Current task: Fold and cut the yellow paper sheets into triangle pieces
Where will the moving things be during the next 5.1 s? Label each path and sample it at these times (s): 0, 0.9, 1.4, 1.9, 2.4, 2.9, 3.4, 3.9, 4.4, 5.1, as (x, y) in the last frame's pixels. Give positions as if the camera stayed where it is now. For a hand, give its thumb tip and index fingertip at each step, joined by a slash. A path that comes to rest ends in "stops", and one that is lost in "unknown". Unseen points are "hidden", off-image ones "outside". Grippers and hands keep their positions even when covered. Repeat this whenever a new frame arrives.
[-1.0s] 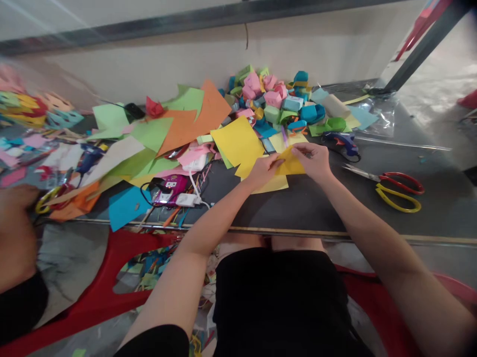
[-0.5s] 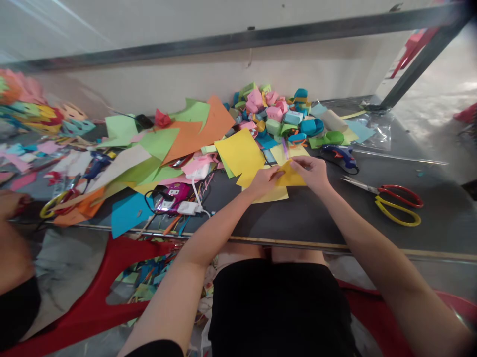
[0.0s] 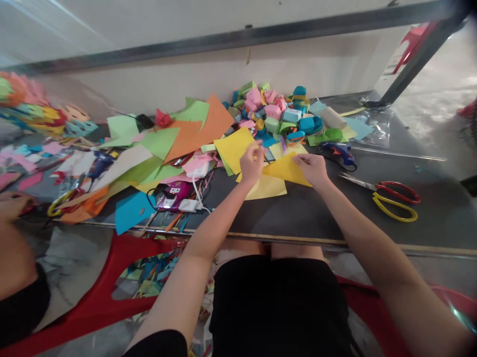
folded yellow paper triangle: (290, 169) (297, 157) (294, 157) (292, 159) (291, 161) (289, 160) (290, 161) (292, 161) (292, 161) (288, 149)
left hand: (266, 148)/(266, 150) (294, 151)/(288, 154) (274, 141)/(267, 151) (267, 139)/(266, 146) (260, 137)/(261, 144) (281, 157)/(277, 161) (285, 164)/(281, 165) (286, 165)/(282, 164) (288, 164)/(273, 170) (280, 151)/(275, 166)
right hand: (293, 157)/(291, 159) (309, 147)/(301, 150) (305, 148)/(299, 153) (303, 149)/(298, 155) (303, 152)/(299, 159) (300, 154)/(296, 159) (300, 153)/(297, 157) (303, 151)/(299, 154) (302, 151)/(298, 155) (276, 169)/(284, 168)

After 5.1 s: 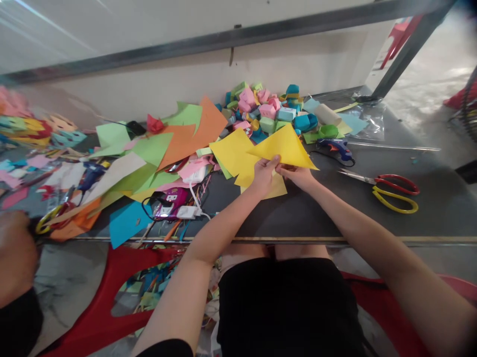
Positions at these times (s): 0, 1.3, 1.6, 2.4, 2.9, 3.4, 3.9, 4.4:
folded yellow paper triangle: (285, 148) (289, 159) (288, 162) (288, 161) (288, 165) (285, 166) (287, 185) (285, 184)
left hand: (277, 151)/(273, 166) (274, 154)/(270, 160) (279, 155)/(267, 167) (279, 153)/(268, 166) (280, 156)/(268, 169) (277, 156)/(265, 168) (291, 176)/(277, 178) (292, 176)/(276, 179)
right hand: (275, 168)/(282, 168) (295, 151)/(295, 154) (290, 155)/(291, 158) (290, 156)/(290, 159) (291, 152)/(292, 156) (300, 147)/(297, 159) (281, 163)/(290, 172) (289, 156)/(289, 162)

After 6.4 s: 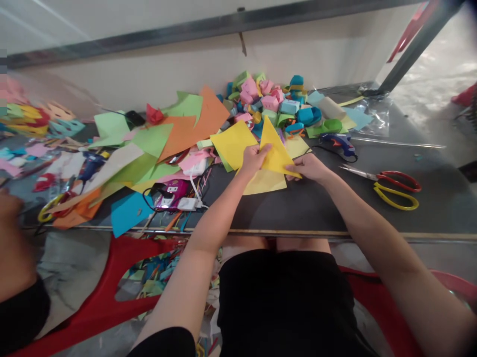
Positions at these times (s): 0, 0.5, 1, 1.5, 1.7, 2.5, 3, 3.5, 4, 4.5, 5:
folded yellow paper triangle: (275, 152) (268, 147) (272, 144) (286, 164) (285, 163) (291, 151) (288, 151) (295, 147) (291, 145) (292, 146) (286, 142)
left hand: (275, 143)/(260, 159) (266, 136)/(253, 153) (274, 150)/(264, 155) (283, 170)/(276, 169) (278, 153)/(273, 162) (273, 143)/(272, 151) (271, 141)/(272, 151) unknown
right hand: (279, 167)/(288, 173) (281, 166)/(287, 174) (291, 169)/(296, 174) (293, 158)/(291, 164) (284, 158)/(288, 163) (292, 150)/(291, 155) (289, 153)/(294, 163) (293, 149)/(301, 163) (291, 147)/(299, 163) (290, 148)/(295, 159) (282, 157)/(294, 168)

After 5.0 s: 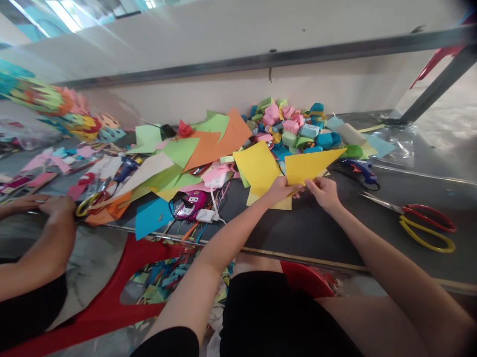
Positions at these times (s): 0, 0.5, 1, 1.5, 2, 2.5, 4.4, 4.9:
folded yellow paper triangle: (307, 166) (319, 172) (318, 174) (304, 163) (307, 167) (299, 167) (297, 114) (288, 135)
left hand: (309, 187)/(302, 188) (311, 191)/(307, 184) (311, 194)/(305, 194) (296, 183)/(298, 176) (297, 174)/(289, 162) (294, 172)/(286, 174) (277, 103)/(275, 109) (281, 126)/(275, 128)
right hand: (302, 180)/(313, 191) (313, 176)/(315, 195) (363, 161)/(354, 182) (307, 182)/(310, 171) (312, 176)/(312, 185) (311, 172)/(311, 176) (197, 264)/(210, 281) (266, 176)/(273, 204)

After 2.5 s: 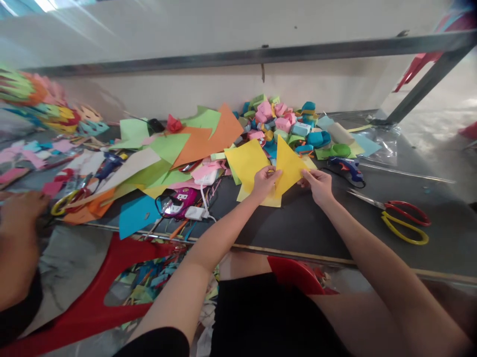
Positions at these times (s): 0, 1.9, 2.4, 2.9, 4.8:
folded yellow paper triangle: (288, 165) (288, 112) (279, 133) (292, 158) (291, 159)
left hand: (284, 169)/(276, 172) (269, 100)/(267, 106) (272, 123)/(267, 125) (282, 147)/(278, 154) (288, 159)/(283, 172)
right hand: (300, 170)/(300, 173) (181, 261)/(196, 278) (254, 172)/(261, 201) (340, 131)/(330, 134) (282, 183)/(286, 186)

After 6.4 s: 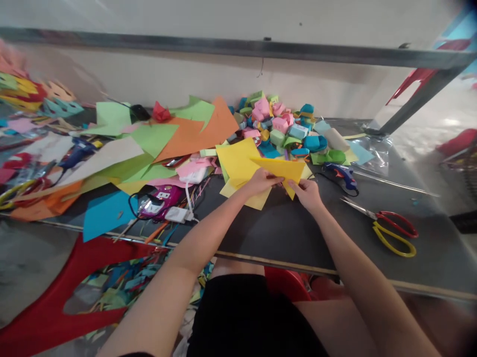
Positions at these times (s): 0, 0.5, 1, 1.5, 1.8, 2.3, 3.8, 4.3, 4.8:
folded yellow paper triangle: (285, 171) (284, 175) (283, 174) (283, 176) (283, 179) (281, 182) hidden (269, 185) (270, 187)
scissors with red and yellow handles: (383, 224) (383, 224) (383, 224) (383, 224) (383, 224) (383, 224) (381, 223) (340, 213) (290, 186)
left hand: (285, 180)/(282, 179) (282, 186)/(274, 193) (282, 168)/(271, 178) (273, 156)/(266, 174) (275, 159)/(264, 174) (265, 153)/(266, 163) unknown
right hand: (286, 182)/(285, 188) (300, 174)/(295, 180) (295, 174)/(297, 185) (293, 175)/(294, 184) (293, 176)/(295, 186) (291, 177)/(295, 187) (390, 240)/(383, 228) (327, 214)/(336, 215) (284, 181)/(289, 195)

